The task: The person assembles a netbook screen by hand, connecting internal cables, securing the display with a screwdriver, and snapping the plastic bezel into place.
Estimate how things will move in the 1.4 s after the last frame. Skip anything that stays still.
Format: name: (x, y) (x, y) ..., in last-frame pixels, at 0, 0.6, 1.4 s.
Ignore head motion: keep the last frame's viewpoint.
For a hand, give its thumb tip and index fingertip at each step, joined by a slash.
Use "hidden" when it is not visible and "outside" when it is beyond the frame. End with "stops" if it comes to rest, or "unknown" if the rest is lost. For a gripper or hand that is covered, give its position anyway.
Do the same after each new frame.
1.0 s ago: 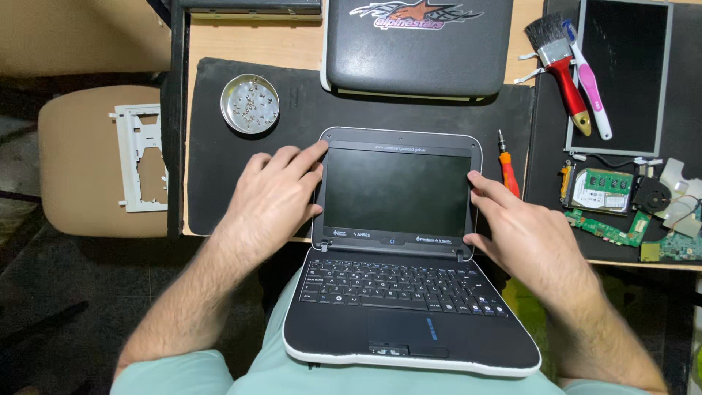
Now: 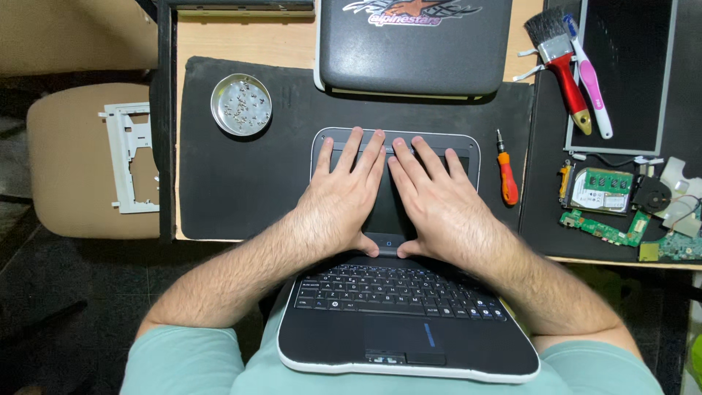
left hand: (373, 254)/(379, 153) (338, 252)/(359, 151) (272, 133)/(218, 86)
right hand: (404, 258)/(395, 162) (429, 262)/(400, 167) (501, 194)/(514, 175)

